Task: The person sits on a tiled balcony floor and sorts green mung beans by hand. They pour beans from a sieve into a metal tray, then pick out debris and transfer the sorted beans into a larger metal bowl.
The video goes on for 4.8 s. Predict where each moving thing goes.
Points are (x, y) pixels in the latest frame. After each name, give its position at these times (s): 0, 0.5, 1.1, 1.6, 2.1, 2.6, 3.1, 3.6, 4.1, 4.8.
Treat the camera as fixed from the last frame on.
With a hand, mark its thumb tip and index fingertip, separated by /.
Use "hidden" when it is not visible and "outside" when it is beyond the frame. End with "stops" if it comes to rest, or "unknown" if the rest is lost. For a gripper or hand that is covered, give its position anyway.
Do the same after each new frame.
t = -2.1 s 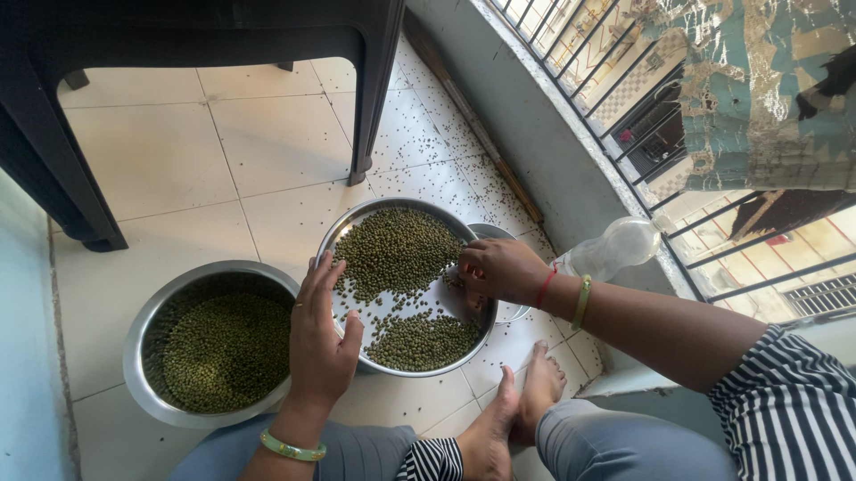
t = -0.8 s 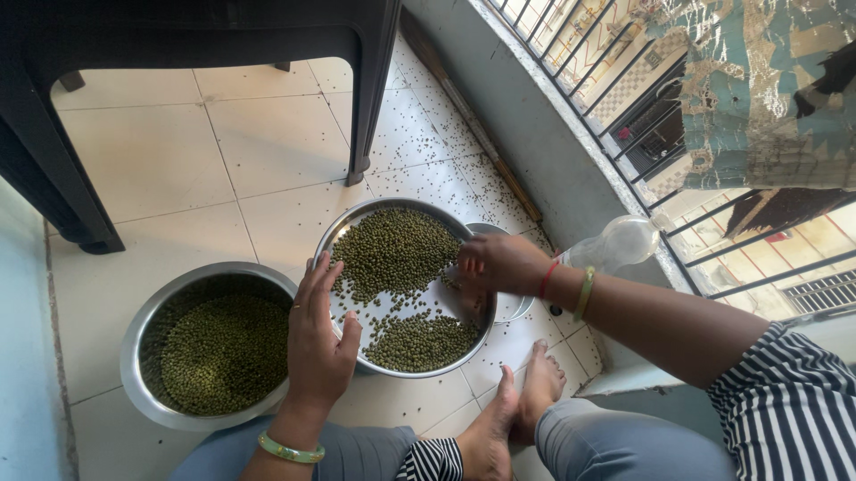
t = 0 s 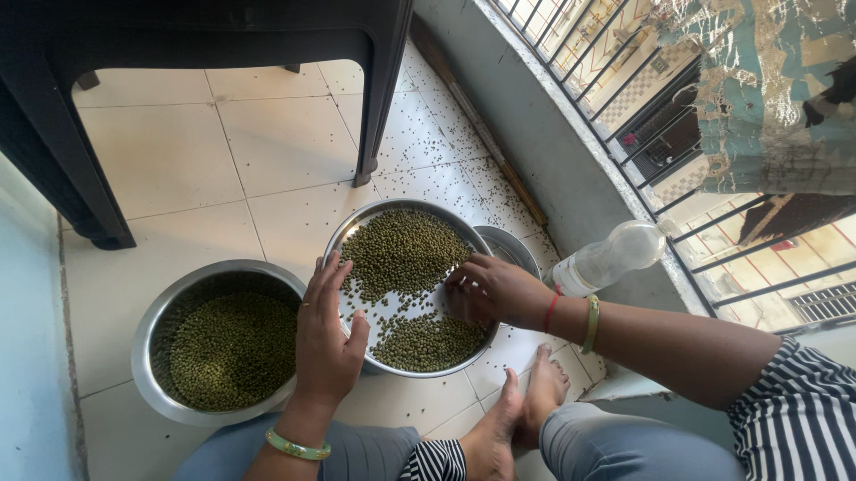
right hand: (469, 295)/(450, 280) (480, 284)/(464, 275) (485, 269)/(465, 253) (483, 264)/(471, 260) (479, 289)/(474, 285) (466, 301)/(469, 295) (498, 237)/(494, 231) (478, 278)/(467, 272) (469, 281)/(461, 277) (522, 209)/(514, 203)

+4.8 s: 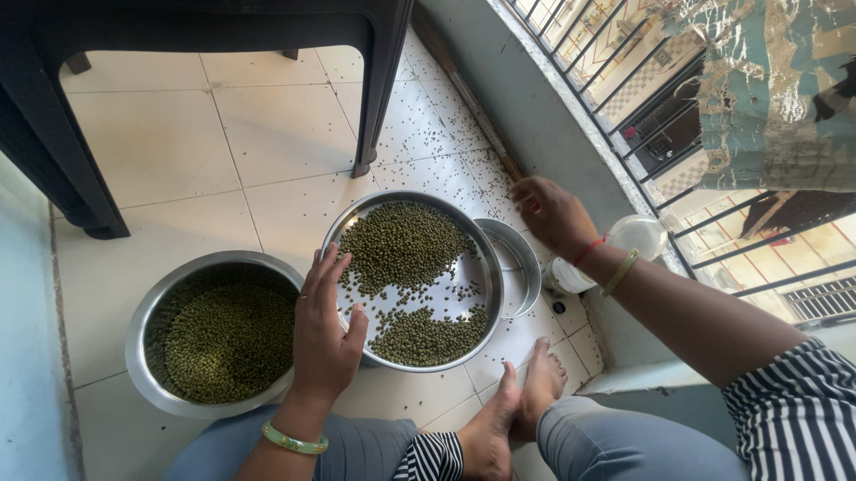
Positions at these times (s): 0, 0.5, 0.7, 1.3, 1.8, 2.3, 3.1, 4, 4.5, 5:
right hand: (522, 200)/(515, 193) (472, 310)/(440, 298) (466, 305)/(438, 300) (451, 278)/(426, 273) (479, 294)/(437, 294) (466, 306)/(429, 286) (453, 388)/(392, 337) (439, 318)/(398, 294) (461, 320)/(419, 317) (448, 339)/(399, 338)

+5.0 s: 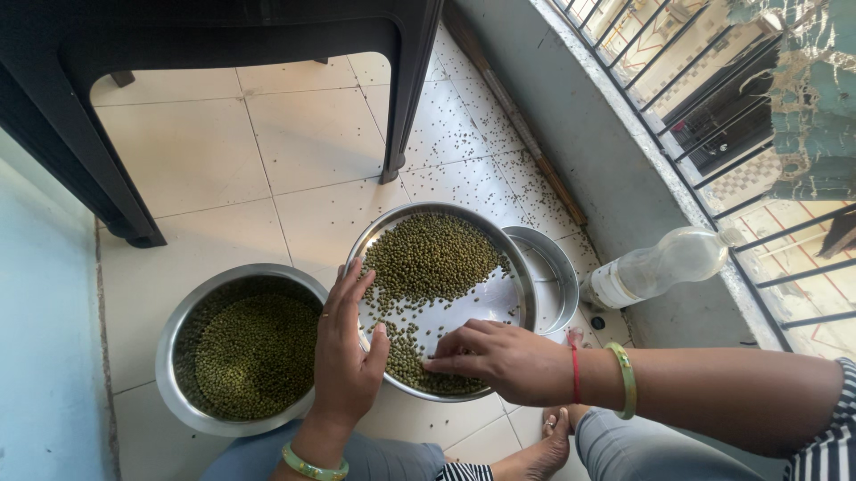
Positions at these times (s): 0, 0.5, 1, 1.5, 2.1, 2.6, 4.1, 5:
left hand: (380, 324)/(367, 273) (379, 325)/(368, 272) (379, 328)/(364, 275) (407, 341)/(404, 288) (402, 341)/(400, 287) (403, 342)/(402, 290) (372, 333)/(376, 266) (405, 303)/(398, 298)
right hand: (476, 367)/(423, 365) (489, 331)/(450, 320) (508, 315)/(472, 292) (505, 329)/(469, 312) (478, 320)/(440, 295) (459, 318)/(436, 298) (487, 328)/(464, 311) (493, 343)/(464, 317)

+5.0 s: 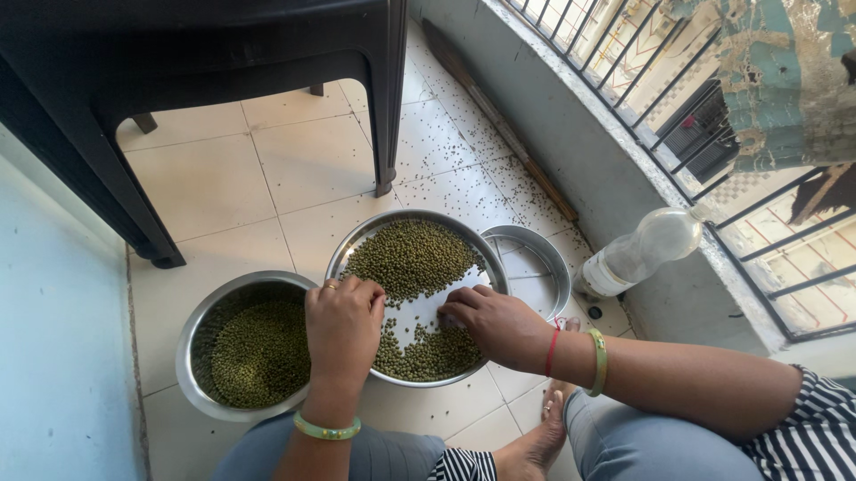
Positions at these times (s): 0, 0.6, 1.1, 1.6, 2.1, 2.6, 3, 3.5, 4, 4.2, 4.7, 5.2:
left hand: (383, 297)/(377, 294) (388, 301)/(388, 296) (399, 307)/(394, 284) (345, 281)/(345, 263) (356, 295)/(360, 280) (358, 290)/(360, 284) (354, 294)/(358, 282) (353, 294)/(358, 281) (348, 297)/(357, 270) (344, 300)/(359, 268) (360, 298)/(358, 266) (373, 311)/(355, 258)
right hand: (470, 331)/(441, 309) (455, 320)/(440, 311) (416, 309)/(412, 299) (510, 186)/(523, 193) (452, 305)/(454, 296) (426, 309)/(422, 302) (375, 301)/(372, 292) (382, 311)/(375, 306) (421, 331)/(425, 319) (449, 330)/(444, 324) (503, 234)/(486, 226) (466, 290)/(435, 278)

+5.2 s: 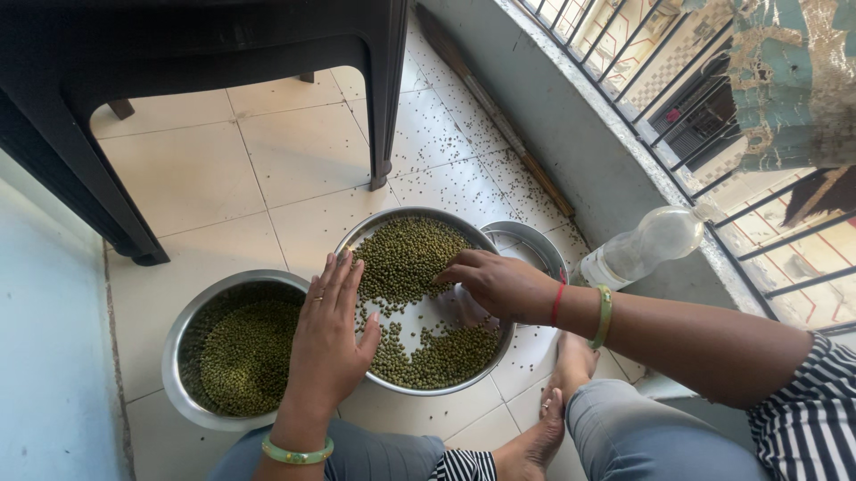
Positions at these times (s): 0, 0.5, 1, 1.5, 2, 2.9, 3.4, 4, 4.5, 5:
right hand: (468, 292)/(436, 280) (490, 286)/(464, 277) (469, 311)/(456, 308) (451, 310)/(428, 302) (483, 254)/(486, 252) (458, 331)/(427, 324) (452, 311)/(424, 299) (449, 317)/(436, 305) (495, 222)/(498, 222) (458, 296)/(439, 281)

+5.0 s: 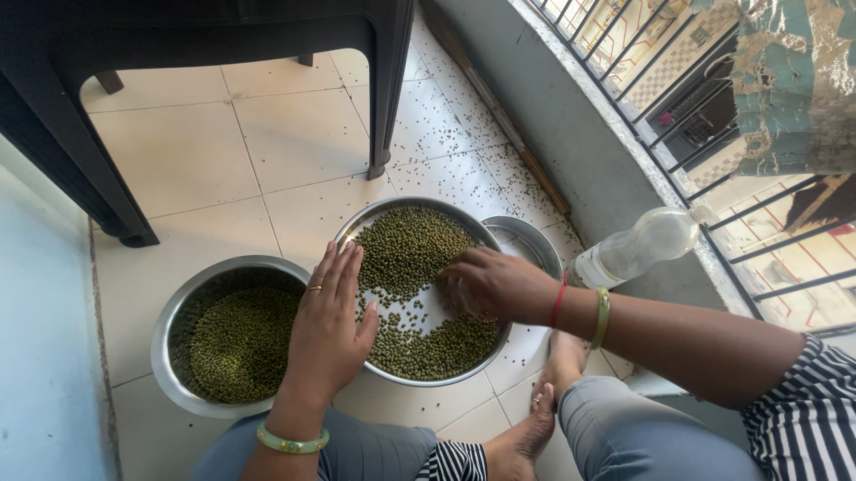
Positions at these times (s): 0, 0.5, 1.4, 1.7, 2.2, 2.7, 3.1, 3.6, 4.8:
left hand: (373, 303)/(353, 246) (373, 305)/(354, 247) (357, 310)/(356, 249) (356, 309)/(356, 249) (369, 304)/(358, 250) stops
right hand: (463, 289)/(444, 273) (460, 304)/(423, 279) (476, 308)/(447, 291) (466, 300)/(441, 285) (469, 287)/(449, 282) (460, 305)/(459, 293) (507, 200)/(498, 187) (451, 300)/(428, 289) (492, 229)/(497, 224)

